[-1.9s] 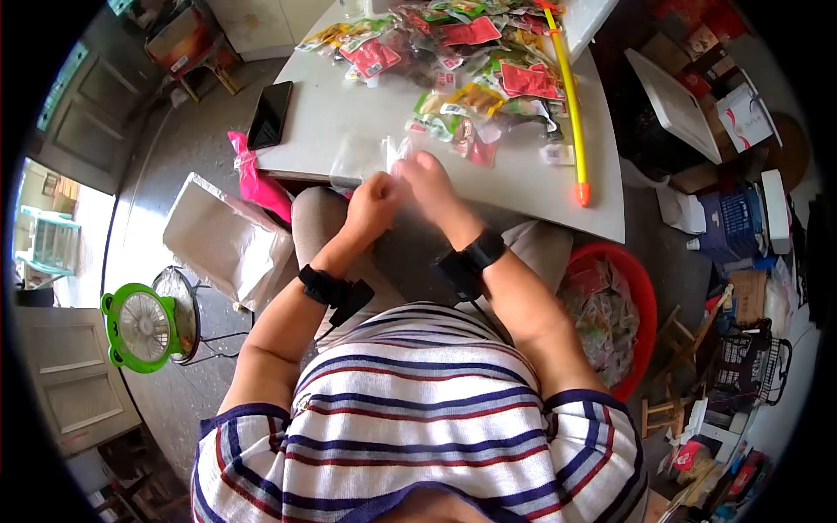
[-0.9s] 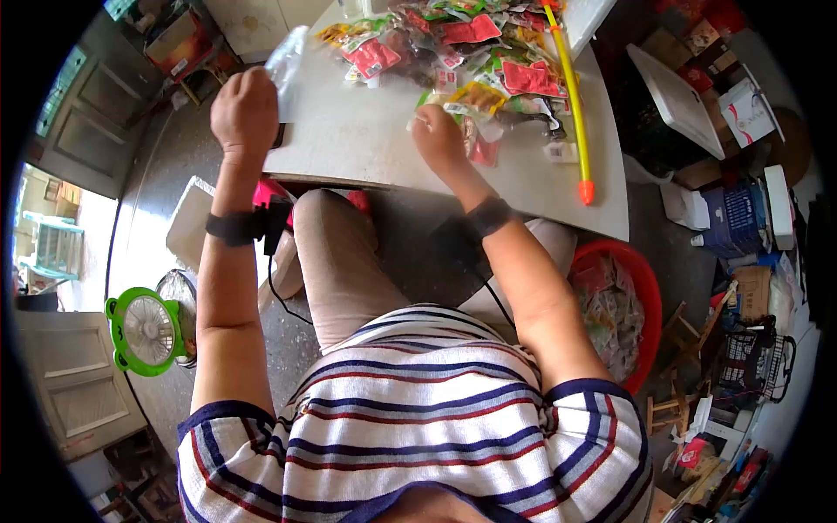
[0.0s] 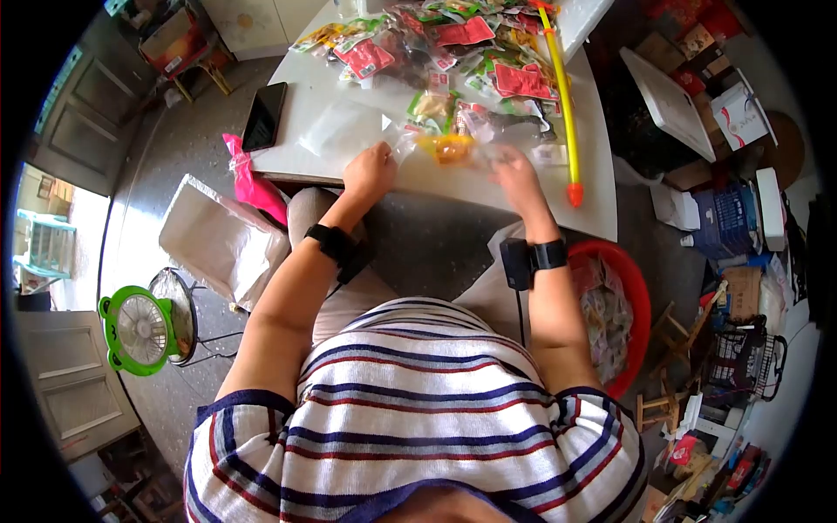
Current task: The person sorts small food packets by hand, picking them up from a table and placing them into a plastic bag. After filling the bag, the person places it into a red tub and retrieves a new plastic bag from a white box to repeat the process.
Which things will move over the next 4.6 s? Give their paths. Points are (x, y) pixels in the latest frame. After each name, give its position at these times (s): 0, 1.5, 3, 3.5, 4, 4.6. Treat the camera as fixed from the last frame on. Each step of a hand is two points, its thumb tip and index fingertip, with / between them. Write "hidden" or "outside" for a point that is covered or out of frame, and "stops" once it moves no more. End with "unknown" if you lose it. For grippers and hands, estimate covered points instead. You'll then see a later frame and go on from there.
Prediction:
clear plastic zip bag: (348, 132) (348, 134) (360, 135) (364, 131) (362, 130) (378, 137)
yellow-edged food packet: (451, 149) (423, 171) (374, 139) (373, 128) stops
green-edged food packet: (432, 111) (432, 111) (432, 111) (432, 111) (439, 117) (454, 133)
red and white food packet: (476, 123) (476, 123) (476, 123) (476, 123) (483, 120) (500, 133)
left hand: (390, 157)/(385, 156) (395, 164)/(390, 161) (389, 178)/(388, 174) (383, 171)/(379, 169) (385, 169)/(381, 170) (362, 96)/(360, 90)
right hand: (496, 162)/(489, 154) (449, 179)/(444, 162) (411, 155)/(408, 153) (426, 144)/(428, 137) (460, 146)/(459, 147) (481, 162)/(483, 160)

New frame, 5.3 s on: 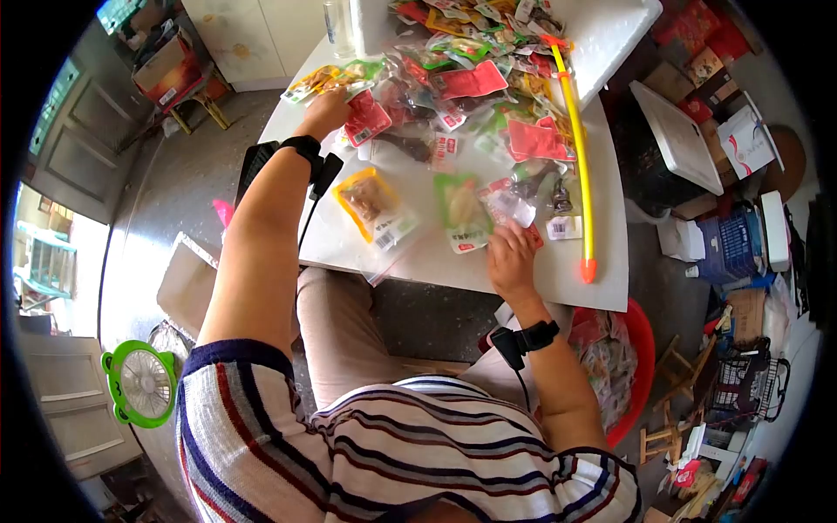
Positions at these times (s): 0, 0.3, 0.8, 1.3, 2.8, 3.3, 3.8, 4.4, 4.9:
clear plastic zip bag: (381, 218) (381, 218) (381, 218) (381, 218) (383, 238) (365, 240) (362, 238) (363, 239) (368, 229)
yellow-edged food packet: (335, 84) (334, 83) (401, 157) (444, 392) (392, 266) (369, 255) (360, 249) (349, 235) (358, 220)
red food packet: (365, 118) (360, 131) (341, 145) stops
left hand: (346, 104)/(344, 95) (352, 100)/(346, 100) (351, 135)/(366, 124) (445, 344)/(458, 328) (409, 275)/(401, 275) (403, 281)/(395, 281) (409, 278)/(402, 276) (298, 133)/(298, 126) (302, 118)/(304, 108)
right hand: (492, 245)/(494, 241) (493, 246)/(495, 242) (503, 245)/(515, 223) (457, 347)/(448, 328) (425, 271)/(416, 265) (407, 253)/(399, 245) (407, 244)/(404, 244) (436, 267)/(436, 260) (433, 264)/(432, 255)

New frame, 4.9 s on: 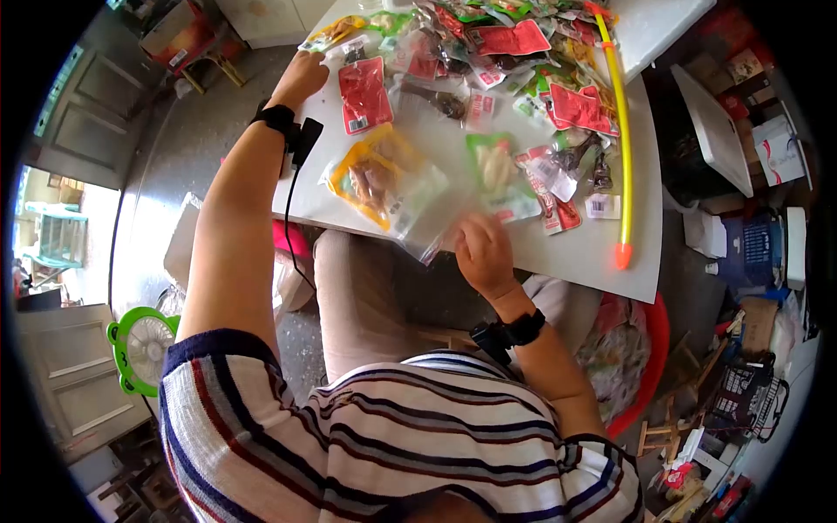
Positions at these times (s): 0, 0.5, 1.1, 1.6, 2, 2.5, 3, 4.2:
clear plastic zip bag: (395, 191) (395, 180) (399, 184) (410, 308) (410, 308) (403, 247) (401, 240) (402, 230)
yellow-edged food packet: (383, 180) (384, 172) (386, 175) (396, 276) (396, 276) (393, 235) (395, 238) (383, 250)
yellow-edged food packet: (333, 34) (337, 32) (323, 39) (394, 149) (448, 276) (515, 259) (482, 252) (420, 211)
left hand: (321, 69)/(323, 59) (307, 62)/(307, 45) (311, 26)/(308, 29) (318, 121)/(343, 118) (395, 232)/(422, 223) (444, 244)/(435, 231) (429, 246)/(423, 243) (434, 286)/(441, 263)
right hand: (464, 234)/(464, 224) (465, 235)/(467, 230) (463, 235)/(464, 226) (502, 223)/(496, 216) (500, 272)/(490, 255) (550, 274)/(547, 273) (515, 261)/(512, 259) (476, 230)/(474, 217)

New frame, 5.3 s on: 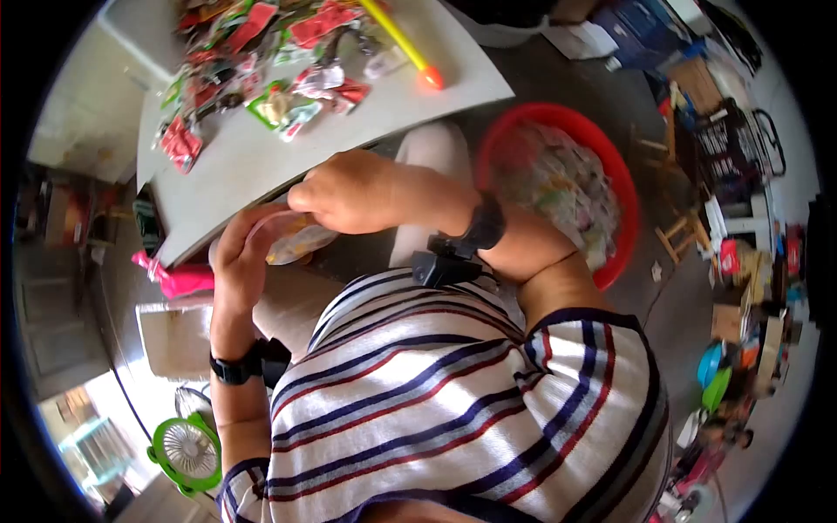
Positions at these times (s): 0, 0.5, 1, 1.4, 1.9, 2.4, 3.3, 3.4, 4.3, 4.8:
clear plastic zip bag: (293, 235) (507, 148) (557, 192) (551, 167) hidden hidden hidden hidden hidden hidden
yellow-edged food packet: (294, 241) (509, 150) (555, 195) hidden hidden hidden hidden hidden hidden hidden
yellow-edged food packet: (305, 241) (509, 152) (559, 192) hidden hidden hidden hidden hidden hidden hidden
clear plastic zip bag: hidden hidden hidden hidden hidden (215, 333) (218, 330) (218, 329) (173, 202) (211, 181)
left hand: (267, 222)/(281, 214) (283, 234)/(287, 231) (282, 242)/(284, 238) (281, 245)/(283, 240) (192, 278)/(190, 272) (213, 348)/(204, 346) (223, 341)/(221, 339) (220, 343)/(220, 342) (202, 199)/(201, 201) (235, 196)/(233, 188)
right hand: (317, 214)/(315, 203) (533, 139)/(531, 141) (575, 179)/(577, 183) (569, 167)/(567, 163) (463, 127)/(466, 118) (419, 153)/(419, 144) (417, 153)/(417, 147) (416, 154)/(416, 148) (298, 133)/(285, 119) (278, 109)/(275, 103)

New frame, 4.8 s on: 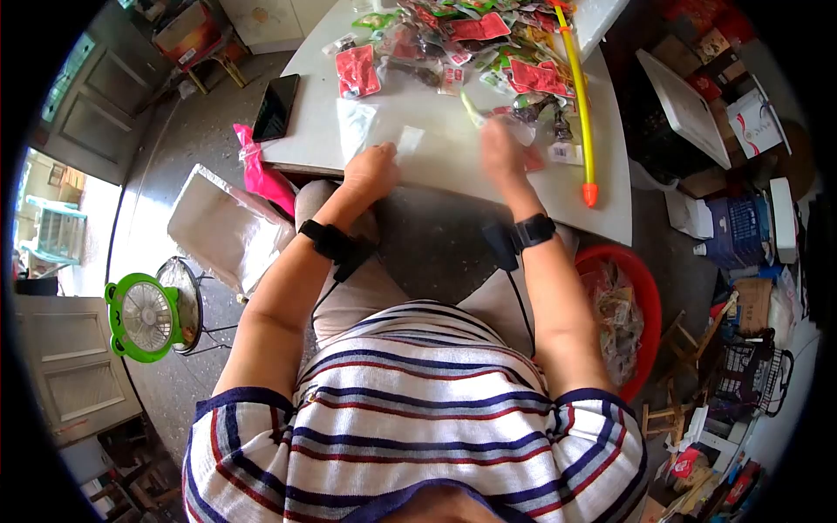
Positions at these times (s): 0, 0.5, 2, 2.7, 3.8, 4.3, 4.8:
clear plastic zip bag: (377, 133) (387, 133) (408, 134) (398, 130) (396, 131) (391, 131) (389, 130)
green-edged food packet: (476, 115) (462, 158) (419, 135) (395, 130) (389, 130) stops
green-edged food packet: (497, 77) (497, 77) (497, 77) (497, 77) (497, 77) (519, 97) (530, 89)
red and white food packet: (521, 136) (521, 136) (521, 136) (521, 136) (478, 134) (493, 145) (493, 145)
left hand: (390, 165)/(389, 155) (422, 154)/(417, 139) (434, 169)/(439, 162) (435, 164)/(435, 157) (423, 165)/(419, 166) (420, 167)/(418, 165) (424, 161)/(425, 143)
right hand: (482, 131)/(482, 124) (499, 155)/(492, 139) (452, 151)/(455, 154) (449, 149)/(445, 145) (486, 136)/(487, 131) (522, 101)/(528, 102) (558, 89)/(555, 88)

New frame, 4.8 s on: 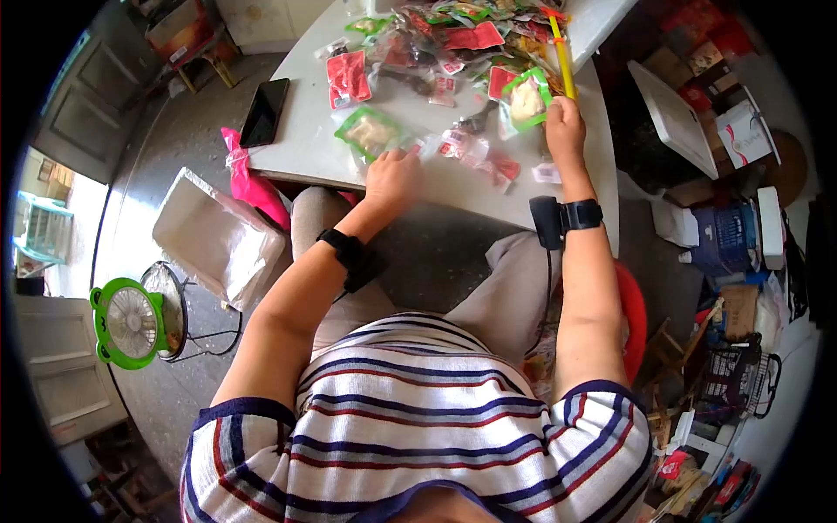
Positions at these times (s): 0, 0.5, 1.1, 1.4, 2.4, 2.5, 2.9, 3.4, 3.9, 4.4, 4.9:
green-edged food packet: (374, 136) (377, 142) (377, 142) (377, 143) (375, 141) (374, 141) (366, 141) (368, 134) (376, 131) (379, 124) (379, 118)
green-edged food packet: (524, 102) (472, 189) (461, 192) (461, 188) (453, 180) (442, 178) (387, 163) (368, 154) (365, 156) (370, 150) (368, 143)
left hand: (413, 172)/(415, 154) (448, 177)/(452, 158) (447, 198)/(454, 191) (416, 188)/(402, 174) (406, 172)/(403, 171) (411, 175)/(406, 175) (417, 187)/(409, 188) (411, 204)/(406, 195) (409, 216)/(404, 179) (407, 209)/(405, 174) (408, 207)/(406, 173)
right hand: (552, 103)/(549, 102) (515, 145)/(503, 145) (485, 212)/(484, 194) (484, 198)/(486, 182) (478, 190)/(476, 173) (467, 183)/(465, 165) (424, 167)/(415, 164) (409, 170)/(403, 166) (417, 165)/(417, 158) (459, 122)/(460, 121) (491, 96)/(497, 90)

